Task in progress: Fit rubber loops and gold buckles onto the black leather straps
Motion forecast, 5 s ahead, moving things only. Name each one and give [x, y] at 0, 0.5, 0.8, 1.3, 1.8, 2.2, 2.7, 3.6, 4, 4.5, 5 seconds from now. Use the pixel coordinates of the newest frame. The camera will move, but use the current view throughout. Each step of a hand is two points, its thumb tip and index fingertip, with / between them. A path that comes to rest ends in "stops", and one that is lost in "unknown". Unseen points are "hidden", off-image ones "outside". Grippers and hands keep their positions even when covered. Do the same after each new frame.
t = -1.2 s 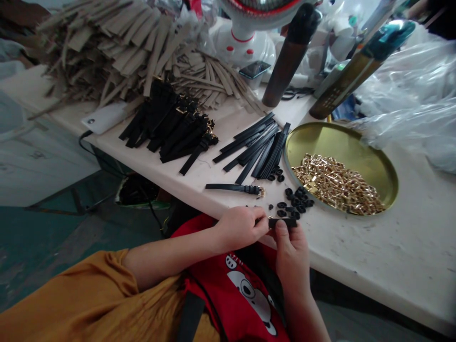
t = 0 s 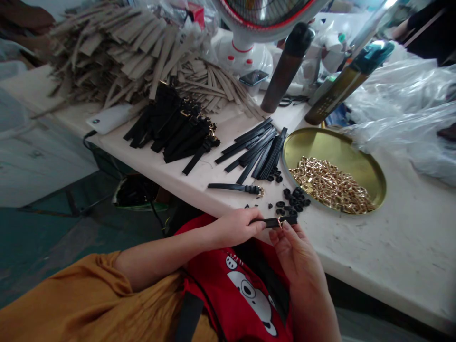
black leather strap: [273, 222] [282, 222] [270, 211] [267, 204] [269, 198] [264, 209] [262, 217] [273, 216] [277, 215] [275, 208] [276, 208]
gold buckle: [281, 222] [293, 220] [325, 212] [323, 216] [321, 219] [320, 222] [320, 222] [322, 223] [316, 222] [267, 208] [266, 207]
black rubber loop: hidden hidden hidden hidden [286, 196] [275, 208] [269, 217] hidden hidden hidden hidden
left hand: [266, 226]/[265, 229] [269, 223]/[274, 227] [261, 214]/[266, 216] [256, 210]/[262, 215] [260, 205]/[263, 211] [255, 214]/[252, 222] [255, 219]/[251, 225] [265, 220]/[263, 227] [269, 220]/[267, 227] [263, 218]/[266, 214] [268, 215]/[264, 218]
right hand: [281, 223]/[285, 220] [295, 227]/[298, 218] [324, 218]/[327, 214] [298, 187]/[299, 187] [288, 194]/[285, 188] [278, 205]/[272, 199] [270, 217]/[269, 212] [320, 224]/[322, 220] [316, 220]/[318, 215] [267, 214]/[266, 212] [268, 214]/[266, 214]

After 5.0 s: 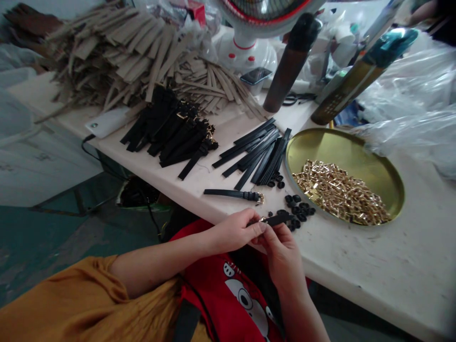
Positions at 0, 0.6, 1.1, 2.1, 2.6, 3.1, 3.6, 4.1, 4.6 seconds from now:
black leather strap: [275, 219] [279, 232] [278, 234] [258, 215] [255, 214] [254, 204] [247, 201] [246, 205] [239, 216]
gold buckle: [263, 220] [261, 233] [258, 239] hidden hidden hidden hidden hidden hidden
small bunch of black rubber loops: [276, 181] [276, 181] [276, 181] [275, 180] [281, 193] stops
left hand: [266, 228]/[261, 230] [269, 237]/[258, 242] [267, 247]/[256, 249] [260, 219]/[259, 224] [254, 217]/[253, 225] [252, 210]/[252, 216] [246, 205]/[246, 212] [244, 213]/[245, 218] [236, 222]/[239, 229]
right hand: [266, 226]/[265, 225] [271, 237]/[269, 241] [266, 238]/[266, 237] [285, 180]/[275, 176] [288, 182]/[282, 178] [269, 200]/[263, 201] [258, 255]/[251, 251] [229, 286]/[224, 290] [228, 304]/[221, 306]

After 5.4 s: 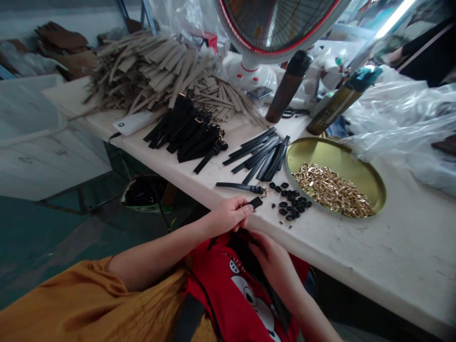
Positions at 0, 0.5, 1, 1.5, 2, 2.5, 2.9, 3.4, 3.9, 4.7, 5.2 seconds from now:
black leather strap: [254, 203] [273, 203] [270, 206] [272, 213] [273, 211] [269, 210] [269, 210] [275, 210] [266, 221] [264, 221] [266, 226]
gold buckle: hidden hidden hidden hidden hidden [261, 208] [262, 209] [264, 211] [271, 217] [284, 222] [282, 229]
black rubber loop: hidden [282, 204] [278, 207] [276, 215] [276, 211] [274, 210] [271, 210] [272, 210] hidden hidden hidden
left hand: [255, 208]/[253, 215] [273, 206]/[269, 214] [270, 207]/[267, 214] [269, 214]/[268, 221] [272, 212]/[270, 218] [264, 214]/[271, 204] [266, 214]/[273, 203] [265, 213]/[262, 216] [267, 221]/[262, 218] [262, 225]/[263, 223] [264, 228]/[265, 228]
right hand: [254, 244]/[248, 236] [285, 205]/[284, 202] [282, 205]/[280, 206] [279, 211]/[275, 208] [279, 211]/[276, 209] [278, 209]/[275, 213] [275, 209]/[274, 210] [285, 211]/[276, 214] [271, 221]/[268, 221] [270, 216]/[272, 217] [268, 223]/[270, 223]

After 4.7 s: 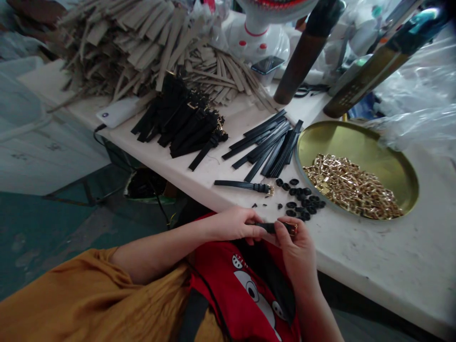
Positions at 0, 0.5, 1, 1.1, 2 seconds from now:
black leather strap: [269, 228] [271, 234] [272, 248] [268, 246] [270, 237]
gold buckle: [293, 230] [291, 239] [293, 253] [293, 250] [296, 243]
left hand: [267, 235]/[268, 230] [268, 238]/[269, 236] [265, 250]/[271, 248] [261, 247]/[269, 245] [271, 245]/[260, 252]
right hand: [276, 223]/[278, 222] [274, 231]/[276, 229] [274, 245]/[275, 246] [274, 244]/[275, 244] [282, 235]/[274, 233]

